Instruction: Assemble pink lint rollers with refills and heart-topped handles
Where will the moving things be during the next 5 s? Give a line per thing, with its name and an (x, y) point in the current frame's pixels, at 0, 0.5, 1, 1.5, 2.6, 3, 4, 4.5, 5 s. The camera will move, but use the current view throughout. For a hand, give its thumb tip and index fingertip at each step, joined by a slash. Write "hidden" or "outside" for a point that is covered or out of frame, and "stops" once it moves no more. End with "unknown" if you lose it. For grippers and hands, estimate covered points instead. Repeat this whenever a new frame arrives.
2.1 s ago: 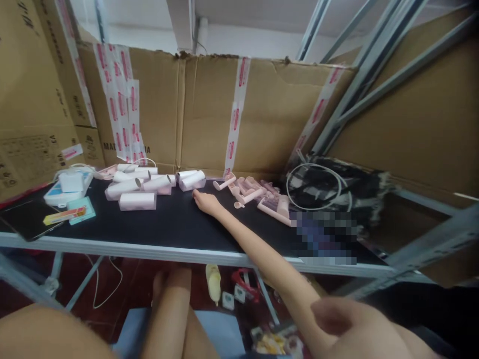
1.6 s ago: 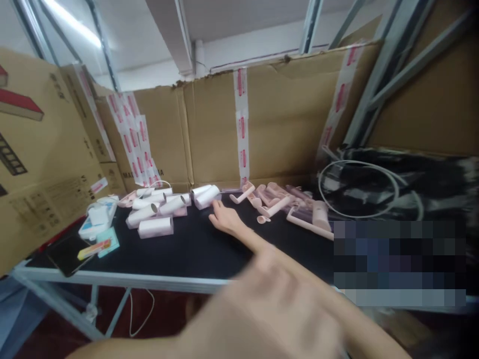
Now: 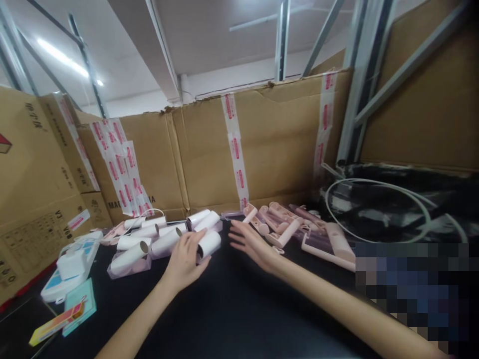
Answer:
white lint refill roll: (209, 243) (243, 256) (242, 259) (227, 255) (221, 271) (224, 281) (224, 280) (214, 266) (225, 260)
translucent purple roller cover: (210, 252) (222, 217) (203, 254) (197, 254) stops
round pink end plug: hidden (237, 242) (232, 262) (224, 286) (220, 290) (226, 301) hidden hidden hidden
round pink end plug: hidden (244, 235) hidden hidden (224, 237) (230, 243) (221, 261) (205, 248) (219, 237)
pink roller frame: (249, 216) (249, 216) (249, 216) (249, 216) (249, 216) (249, 216) (243, 222) (253, 209) (245, 260)
left hand: (207, 256)/(208, 230) (222, 236)/(237, 223) (203, 264)/(201, 242) (222, 289)/(215, 255) (219, 280)/(201, 242) (227, 290)/(222, 262) (230, 303)/(219, 261) (225, 284)/(201, 245) (242, 267)/(216, 234)
right hand: (232, 221)/(228, 221) (235, 231)/(234, 234) (228, 248)/(225, 239) (225, 255)/(220, 231) (224, 271)/(213, 243) (232, 253)/(233, 249) (241, 221)/(236, 217) (253, 199)/(244, 203) (244, 228)/(230, 234)

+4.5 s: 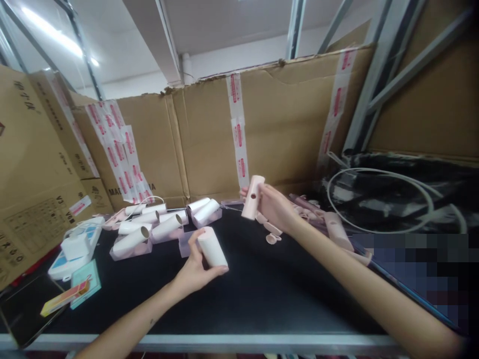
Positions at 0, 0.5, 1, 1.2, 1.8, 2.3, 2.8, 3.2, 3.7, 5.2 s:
white lint refill roll: (213, 250) (228, 243) (229, 253) (212, 248) (211, 260) (213, 266) (218, 258) (213, 244) (240, 234) (224, 255)
translucent purple roller cover: (190, 243) (190, 243) (190, 243) (190, 243) (190, 243) (190, 243) (190, 243) (190, 243) (232, 258) (235, 270)
round pink end plug: (204, 233) (218, 223) (222, 227) (213, 227) hidden hidden hidden (222, 229) hidden hidden
pink roller frame: (253, 197) (246, 244) (243, 255) (225, 251) (220, 270) (218, 284) (232, 262) (226, 243) (238, 217) (233, 251)
left hand: (224, 266)/(201, 231) (241, 251)/(215, 221) (244, 259)/(216, 223) (228, 266)/(216, 223) (213, 277)/(219, 241) (216, 293)/(223, 250) (217, 279)/(220, 232) (221, 265)/(207, 214) (221, 269)/(213, 227) (227, 275)/(217, 244)
right hand: (255, 186)/(245, 190) (244, 215)/(229, 220) (242, 224)/(232, 218) (231, 238)/(222, 222) (232, 262)/(223, 254) (238, 266)/(234, 269) (234, 268)/(218, 242) (225, 246)/(216, 239) (239, 221)/(233, 210) (223, 261)/(216, 250)

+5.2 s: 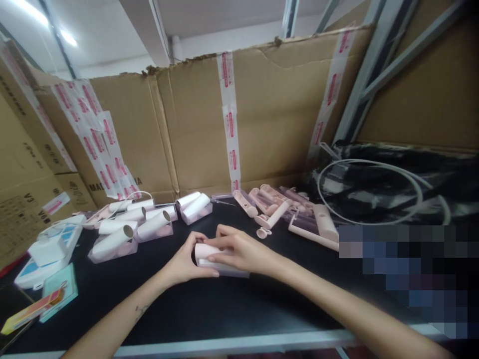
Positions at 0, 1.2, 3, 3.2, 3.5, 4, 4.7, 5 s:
white lint refill roll: (213, 255) (221, 263) (209, 264) (206, 267) stops
translucent purple roller cover: (225, 269) (222, 270) (209, 270) (206, 272) (205, 278) stops
pink roller frame: (223, 249) (218, 249) (206, 250) (208, 252) (208, 258) (205, 258) (208, 257) (208, 255)
pink heart-topped handle cap: (263, 232) (263, 232) (263, 232) (253, 223) (236, 206) (200, 207) stops
left hand: (216, 274)/(207, 241) (212, 265)/(207, 233) (202, 269)/(199, 230) (206, 250)/(198, 207) (201, 203)/(218, 219) (184, 199)/(214, 225) (191, 201)/(215, 220) (191, 201)/(215, 223)
right hand: (212, 261)/(205, 249) (263, 196)/(269, 193) (247, 217)/(247, 218) unknown

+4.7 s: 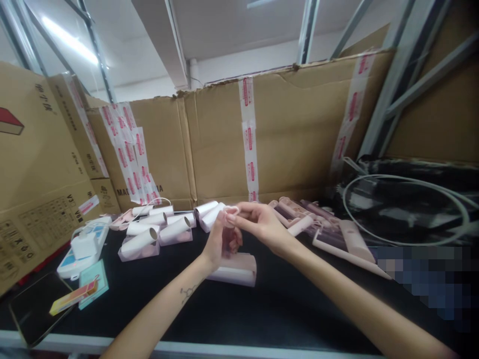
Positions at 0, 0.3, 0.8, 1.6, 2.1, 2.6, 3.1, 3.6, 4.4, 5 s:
white lint refill roll: (231, 274) (231, 274) (231, 273) (232, 274) (174, 271) (165, 262) stops
translucent purple roller cover: (231, 280) (231, 280) (231, 280) (232, 280) (176, 278) (166, 268) stops
pink roller frame: (234, 262) (234, 261) (233, 262) (232, 261) (170, 261) (163, 251) stops
translucent pink handle: (229, 239) (229, 239) (229, 240) (229, 239) (165, 240) (158, 233) stops
pink heart-topped handle cap: (231, 213) (230, 213) (229, 214) (228, 214) (160, 220) (153, 214) stops
white lint refill roll: (212, 216) (212, 216) (212, 216) (212, 216) (214, 214) (237, 236) (258, 232) (257, 241) (260, 241) (253, 238)
translucent purple roller cover: hidden hidden hidden hidden (215, 223) (240, 246) (220, 225) (264, 213) (240, 276) (240, 276)
round pink end plug: hidden hidden hidden hidden hidden hidden (215, 229) (264, 233) (273, 214) (254, 221)
left hand: (218, 209)/(239, 228) (217, 208)/(239, 232) (228, 209)/(236, 235) (227, 226)/(238, 225) (165, 273)/(166, 248) (228, 272)/(209, 230) (220, 236)/(207, 219) (247, 229)/(266, 221) (261, 249)/(258, 227) (261, 248)/(254, 223)
right hand: (228, 217)/(230, 222) (228, 214)/(227, 218) (224, 219)/(228, 222) (247, 204)/(238, 198) (223, 222)/(216, 202) (246, 242)/(242, 226) (262, 235)/(263, 223) (267, 211)/(256, 215) (271, 213)/(267, 217) (261, 224)/(246, 213)

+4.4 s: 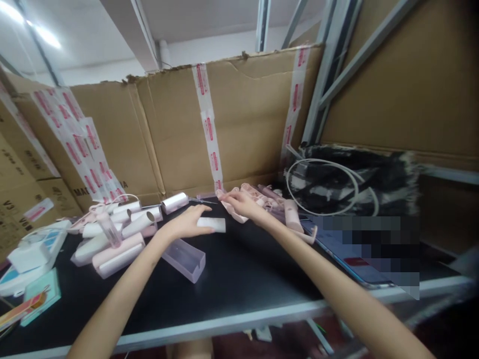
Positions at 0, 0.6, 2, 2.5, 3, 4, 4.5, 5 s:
white lint refill roll: (211, 225) (207, 224) (205, 203) (202, 200) (214, 206) (182, 211) (194, 220) (208, 230)
round pink end plug: (225, 199) (207, 208) (197, 193) (195, 192) (208, 203) hidden hidden (201, 208)
round pink end plug: hidden hidden hidden (213, 211) (221, 209) (186, 209) (199, 228) (215, 252)
pink roller frame: (253, 206) (253, 206) (253, 206) (253, 206) (253, 206) (244, 184) (227, 223) (226, 230)
left hand: (212, 232)/(213, 213) (214, 232)/(211, 210) (212, 208)/(199, 191) (210, 207)/(197, 190) (217, 206)/(203, 195) (185, 209)/(185, 200) unknown
right hand: (223, 199)/(221, 203) (212, 210)/(201, 201) (218, 201)/(214, 198) (214, 200)/(210, 197) (219, 197)/(213, 194) (244, 186)/(244, 183) (223, 194)/(212, 201) (224, 199)/(209, 206)

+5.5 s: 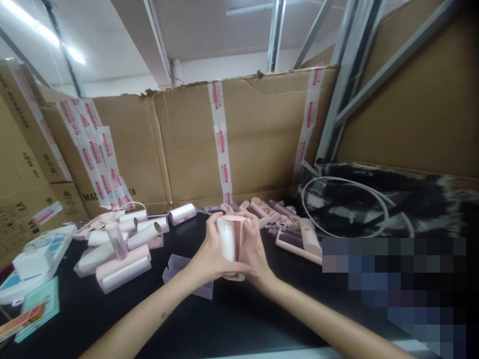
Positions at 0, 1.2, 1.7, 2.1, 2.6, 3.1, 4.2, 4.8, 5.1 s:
white lint refill roll: (227, 242) (210, 260) (212, 258) (216, 262) (201, 245) (215, 250) (211, 273) (214, 276) (214, 276)
translucent purple roller cover: (189, 277) (189, 277) (189, 277) (189, 277) (189, 277) (219, 276) (210, 278) (213, 281) (212, 282)
pink roller frame: (240, 245) (219, 267) (222, 264) (221, 269) (215, 249) (214, 231) (210, 259) (214, 263) (214, 263)
left hand: (255, 269)/(222, 212) (206, 278)/(223, 251) (209, 275)/(225, 248) (204, 284)/(224, 244) (217, 264)/(194, 205) (203, 286)/(193, 231) (202, 279)/(193, 240) (205, 282)/(201, 249) (205, 284)/(202, 250)
right hand: (246, 217)/(237, 215) (228, 252)/(231, 257) (227, 251)/(227, 254) (229, 261)/(222, 258) (214, 244)/(208, 239) (221, 235)/(213, 228) (251, 209)/(247, 209) (255, 214)/(253, 213) (239, 208)/(239, 209)

